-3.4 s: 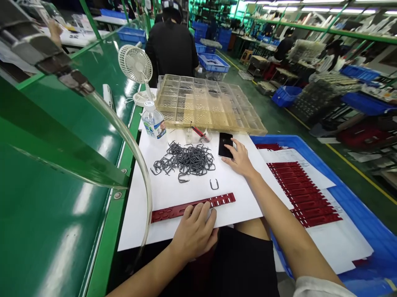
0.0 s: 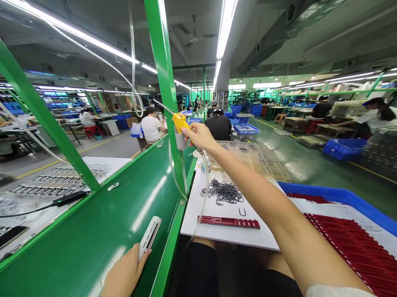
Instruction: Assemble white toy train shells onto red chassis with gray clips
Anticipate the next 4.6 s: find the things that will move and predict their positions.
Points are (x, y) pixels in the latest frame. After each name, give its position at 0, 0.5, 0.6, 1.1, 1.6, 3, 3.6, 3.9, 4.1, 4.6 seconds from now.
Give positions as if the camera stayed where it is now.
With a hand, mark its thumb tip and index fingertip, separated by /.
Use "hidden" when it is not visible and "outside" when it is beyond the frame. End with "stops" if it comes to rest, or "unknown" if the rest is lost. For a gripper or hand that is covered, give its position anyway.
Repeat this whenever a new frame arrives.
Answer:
white toy train shell: (149, 238) outside outside (205, 294) (199, 286) (200, 288) (204, 296) outside outside (289, 276)
yellow air blow gun: (181, 124) outside outside outside outside (237, 124) (188, 129) hidden hidden hidden
left hand: (144, 250)/(141, 259) (174, 269)/(187, 275) (194, 280)/(201, 293) (206, 268)/(208, 287) (202, 261)/(201, 283) (195, 264)/(207, 284) outside/(218, 285) (238, 264)/(238, 241) (253, 246)/(246, 222) (251, 242)/(251, 225)
right hand: (175, 121)/(184, 134) (245, 296)/(247, 293) outside outside outside (211, 139)/(216, 130) (221, 261)/(218, 247) outside outside (331, 288)/(340, 281)

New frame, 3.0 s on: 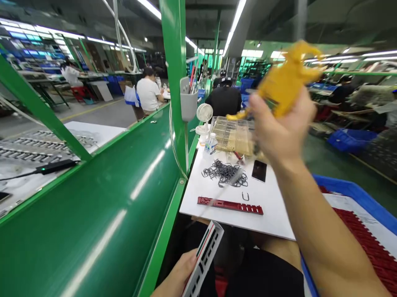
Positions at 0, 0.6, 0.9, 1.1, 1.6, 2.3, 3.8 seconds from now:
white toy train shell: (200, 268) (205, 272) (270, 295) outside (294, 257) (253, 207) (261, 251)
red train chassis with gray underside: (230, 205) (230, 205) (230, 205) (230, 205) (230, 205) (230, 205) (237, 270)
yellow air blow gun: (287, 81) (198, 88) hidden hidden hidden hidden hidden
left hand: (197, 253)/(208, 266) (215, 287)/(218, 266) (243, 252)/(244, 228) (256, 231)/(250, 207) (261, 233)/(262, 214) (239, 206)/(238, 196) (222, 252)/(228, 240)
right hand: (247, 100)/(254, 87) (228, 254)/(223, 235) outside/(310, 290) outside (337, 281)/(345, 274) (299, 222)/(289, 209) (322, 267)/(297, 250)

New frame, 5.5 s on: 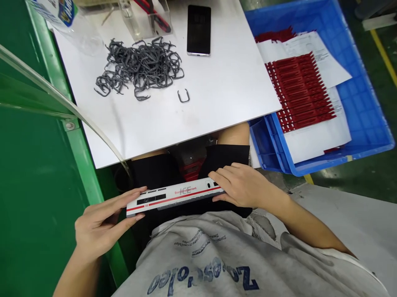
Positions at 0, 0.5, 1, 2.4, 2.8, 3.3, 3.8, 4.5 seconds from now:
white toy train shell: (178, 193) (112, 198) (146, 190) (149, 201) (152, 200) (163, 205) (173, 213) (185, 205)
red train chassis with gray underside: (179, 202) (118, 207) (163, 188) hidden hidden hidden hidden hidden
gray U-shaped clip: (184, 97) (184, 97) (184, 97) (177, 99) (143, 178) (164, 189) (178, 205) hidden
left hand: (138, 212)/(136, 195) (145, 199)/(139, 196) (163, 191)/(166, 192) (159, 198)/(161, 197) (167, 201)/(164, 200) (175, 212)/(176, 204) (184, 215)/(182, 210) (190, 210)/(191, 202)
right hand: (210, 199)/(211, 176) (155, 225)/(163, 201) (144, 156)/(145, 147) (172, 100)/(168, 101) (139, 183)/(120, 179) (165, 200)/(144, 193) (189, 212)/(163, 208) (210, 203)/(185, 197)

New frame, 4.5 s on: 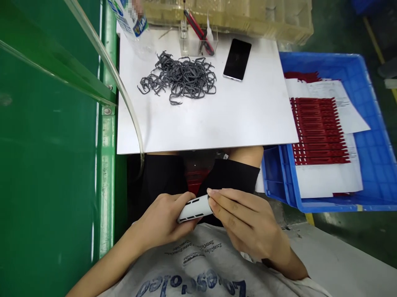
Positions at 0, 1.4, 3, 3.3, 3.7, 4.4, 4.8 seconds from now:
white toy train shell: (192, 210) (195, 211) hidden (136, 192) (141, 184) (165, 185) (166, 190)
red train chassis with gray underside: hidden hidden hidden (136, 194) (148, 185) hidden hidden
gray U-shaped clip: hidden hidden hidden hidden hidden (201, 109) (161, 164)
left hand: (196, 217)/(199, 209) (207, 219)/(200, 218) unknown
right hand: (221, 214)/(204, 202) (222, 209)/(208, 193) (163, 168)/(162, 156) (175, 100)/(174, 101) (177, 88)/(178, 95) (201, 112)/(199, 108) (169, 174)/(152, 163)

